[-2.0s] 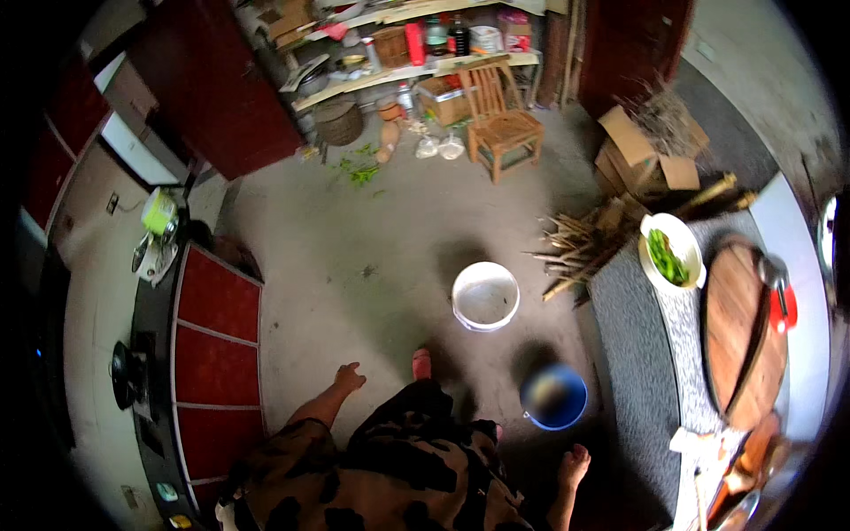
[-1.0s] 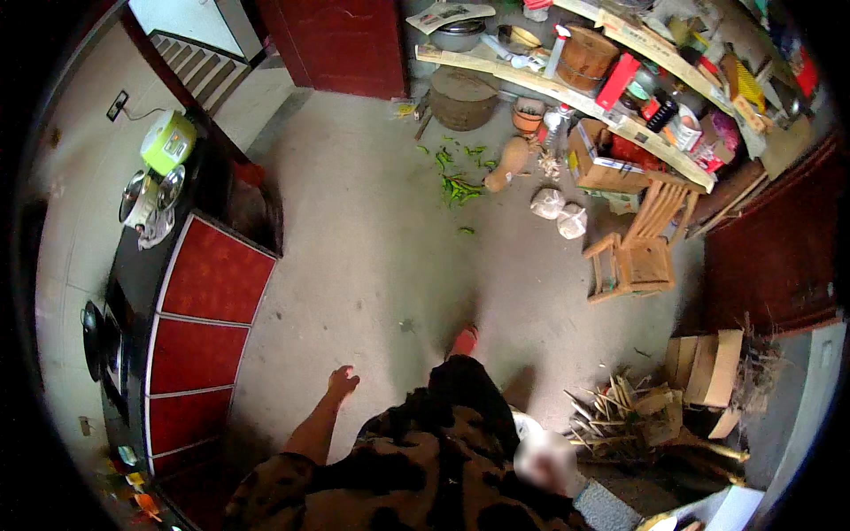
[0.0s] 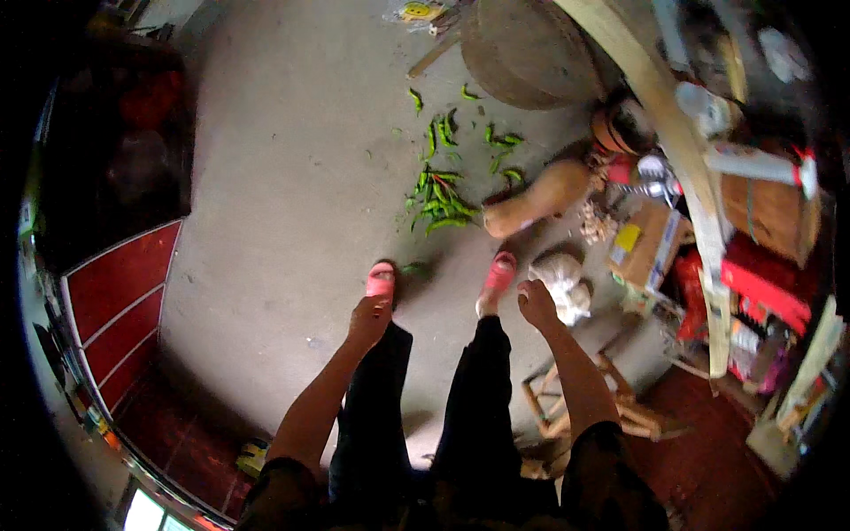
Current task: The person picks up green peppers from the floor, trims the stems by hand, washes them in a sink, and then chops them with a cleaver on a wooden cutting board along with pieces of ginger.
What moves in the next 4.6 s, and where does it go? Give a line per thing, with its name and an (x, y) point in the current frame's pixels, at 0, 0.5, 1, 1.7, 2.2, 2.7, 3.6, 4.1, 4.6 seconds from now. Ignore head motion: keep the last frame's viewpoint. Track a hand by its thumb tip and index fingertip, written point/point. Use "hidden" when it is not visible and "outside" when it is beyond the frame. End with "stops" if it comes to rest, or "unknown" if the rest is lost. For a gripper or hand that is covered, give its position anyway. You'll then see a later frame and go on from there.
bunch of green and dark red peppers: hidden hidden hidden (418, 253) (424, 216) (425, 211) (427, 275) (435, 289) (438, 290)
small orange-red chili: (444, 186) (444, 186) (440, 184) (434, 181) (445, 191) (461, 159) hidden hidden hidden
left hand: (386, 312)/(386, 296) (437, 197)/(440, 194) (434, 190)/(435, 187) (418, 247)/(422, 247) (428, 219)/(420, 216) (429, 216)/(420, 210) (433, 272)/(433, 260) (444, 289)/(437, 285) (449, 290)/(445, 291)
right hand: (521, 294)/(521, 286) (497, 196)/(494, 193) (493, 202)/(492, 199) (441, 189)/(443, 185) (455, 191)/(455, 184) (458, 163)/(458, 158) (455, 292)/(462, 305) (457, 286)/(466, 299) (456, 195)/(460, 193)

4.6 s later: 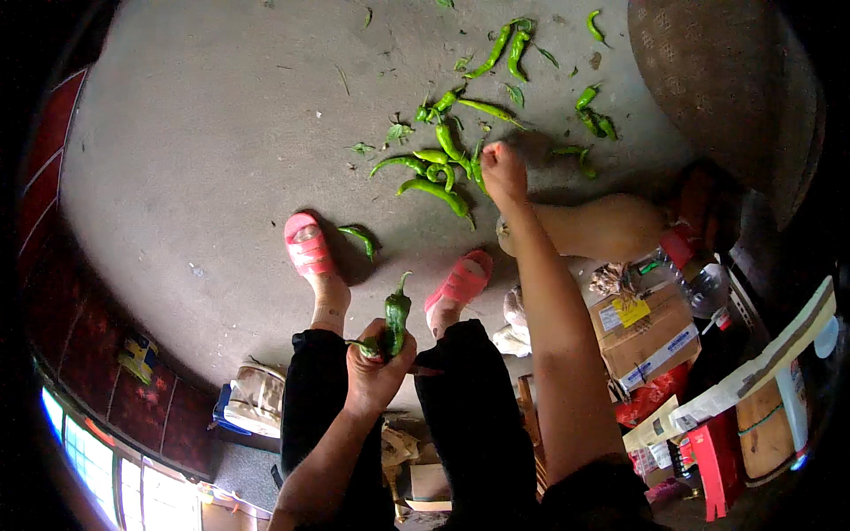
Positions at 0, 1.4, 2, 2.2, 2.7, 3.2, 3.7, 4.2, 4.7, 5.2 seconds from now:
bunch of green and dark red peppers: (390, 332) (394, 522) outside outside outside outside (192, 515) (159, 487) (151, 476) (162, 481)
small orange-red chili: hidden hidden outside outside outside (185, 525) (179, 504) (120, 437) hidden hidden
left hand: (409, 340)/(402, 339) (376, 528)/(361, 516) outside outside outside outside (192, 521)/(187, 516) (156, 488)/(156, 484) (147, 476)/(148, 471) (160, 486)/(160, 479)
right hand: (480, 153)/(486, 152) (427, 516)/(407, 491) outside outside outside (195, 530)/(198, 527) (182, 505)/(182, 505) (126, 441)/(125, 438) (146, 475)/(150, 474) (155, 476)/(158, 477)

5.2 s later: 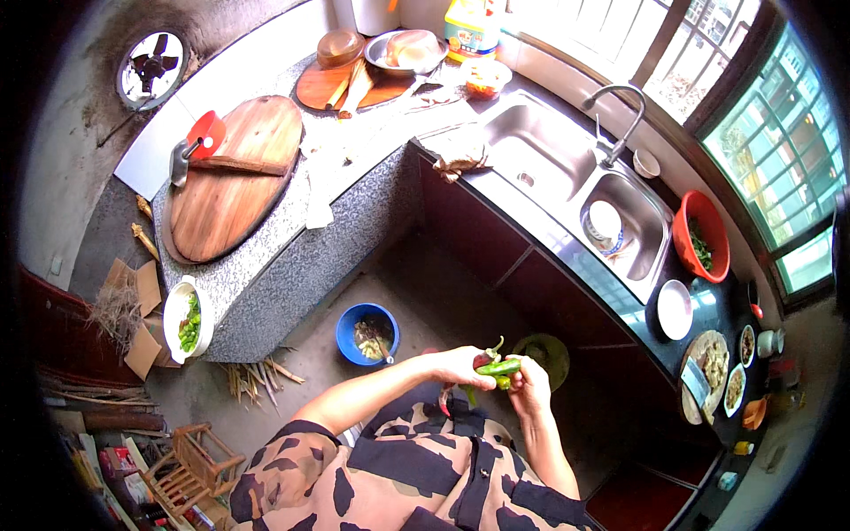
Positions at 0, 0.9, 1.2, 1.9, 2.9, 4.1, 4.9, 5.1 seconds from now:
bunch of green and dark red peppers: (493, 369) (542, 352) (555, 358) (550, 359) (326, 379) (180, 392) (181, 380) (183, 381)
left hand: (492, 389)/(494, 377) (541, 371)/(541, 350) (547, 372)/(557, 354) (543, 375)/(548, 360) (334, 382)/(331, 365) (180, 395)/(181, 386) (183, 383)/(181, 370) (184, 385)/(185, 374)
right hand: (522, 357)/(509, 357) (560, 342)/(548, 348) (569, 352)/(562, 356) (561, 346)/(559, 343) (533, 339)/(530, 322) (195, 308)/(192, 307) (194, 290)/(192, 289) (207, 299)/(207, 295)

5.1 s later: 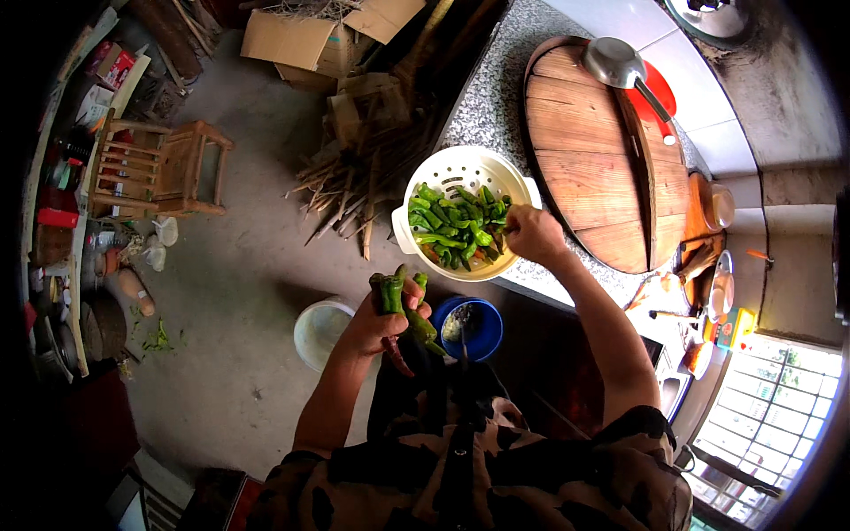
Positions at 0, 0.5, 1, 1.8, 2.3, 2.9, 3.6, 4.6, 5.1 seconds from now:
bunch of green and dark red peppers: (400, 307) (398, 309) (401, 309) (581, 413) (608, 467) (633, 464) (663, 422) (646, 426) (650, 416)
small orange-red chili: hidden hidden hidden (617, 397) (556, 486) (546, 496) hidden hidden hidden
left hand: (404, 326)/(412, 301) (402, 328)/(410, 301) (403, 328)/(414, 303) (583, 425)/(586, 403) (609, 471)/(612, 458) (635, 467)/(636, 457) (662, 433)/(658, 430) (646, 432)/(643, 428) (646, 424)/(647, 419)
right hand: (509, 231)/(511, 223) (489, 227)/(489, 220) (477, 251)/(483, 246) (614, 402)/(609, 401) (552, 486)/(551, 484) (549, 490)/(553, 486) (624, 464)/(625, 460) (661, 435)/(667, 438) (653, 413)/(650, 416)

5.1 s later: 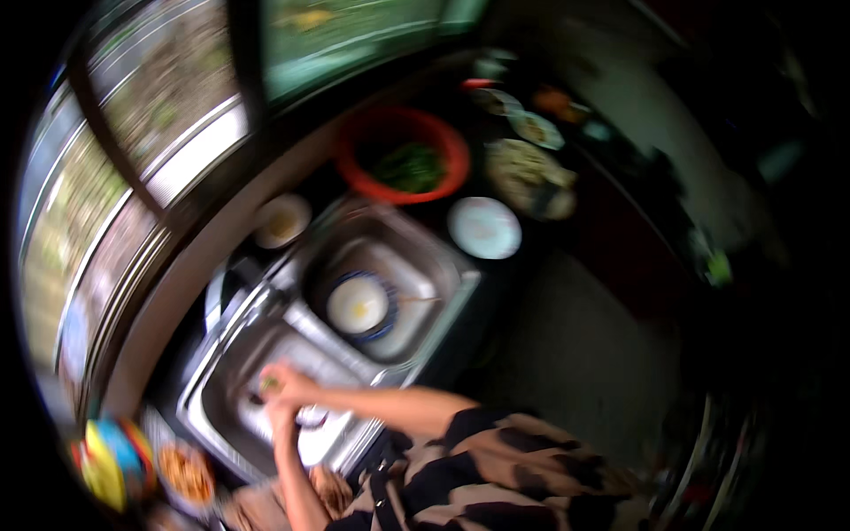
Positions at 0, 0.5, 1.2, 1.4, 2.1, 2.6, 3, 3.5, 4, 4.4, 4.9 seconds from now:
bunch of green and dark red peppers: (276, 388) (266, 409) (274, 387) (257, 395) (250, 410) (285, 396) (285, 392) (285, 404) (275, 410) (276, 389) (270, 391)
left hand: (294, 388)/(278, 375) (265, 393)/(250, 377) (259, 358)/(251, 347) (251, 372)/(244, 360) (236, 388)/(240, 379) (268, 369)/(263, 359) (259, 365)/(267, 369) (250, 361)/(260, 373) (245, 365)/(244, 353) (240, 356)/(242, 341) (254, 376)/(253, 365)
right hand: (266, 387)/(266, 374) (241, 374)/(247, 379) (259, 365)/(266, 366) (245, 387)/(252, 384) (246, 424)/(248, 383) (273, 403)/(270, 374) (269, 391)/(275, 385) (279, 416)/(260, 382) (268, 424)/(254, 397) (266, 402)/(260, 376) (256, 380)/(262, 372)

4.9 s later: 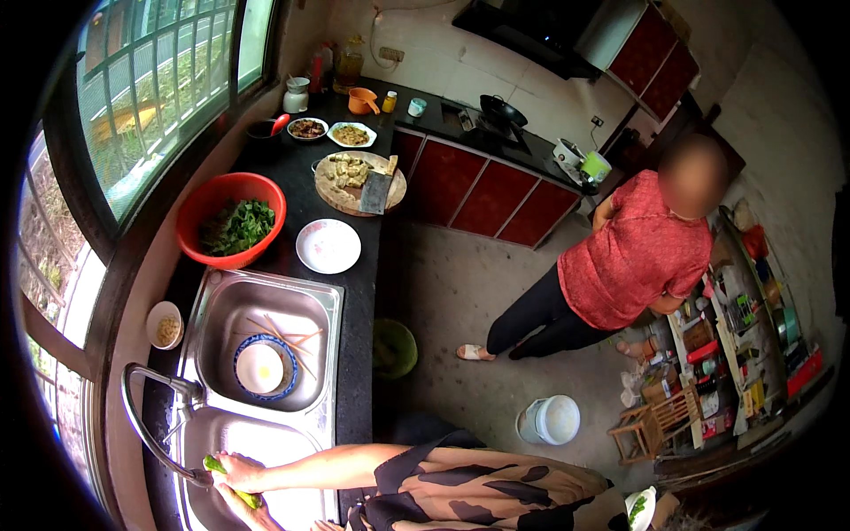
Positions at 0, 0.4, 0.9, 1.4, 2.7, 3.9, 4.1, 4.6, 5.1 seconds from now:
bunch of green and dark red peppers: (232, 481) (245, 482) (257, 483) (255, 466) (253, 468) (248, 489) (252, 479) (258, 481) (254, 467)
left hand: (213, 474)/(209, 466) (222, 490)/(218, 487) (222, 483)/(229, 474) (232, 463)/(222, 451) (230, 459)/(237, 458) (218, 478)/(235, 480) (225, 470)/(233, 465) (245, 477)/(241, 455) (239, 462)/(237, 456)
right hand: (214, 476)/(217, 468) (230, 499)/(219, 476) (247, 479)/(230, 463) (239, 454)/(230, 440) (239, 461)/(234, 448) (219, 465)/(236, 473) (226, 463)/(234, 467) (247, 476)/(227, 452) (256, 458)/(248, 438)

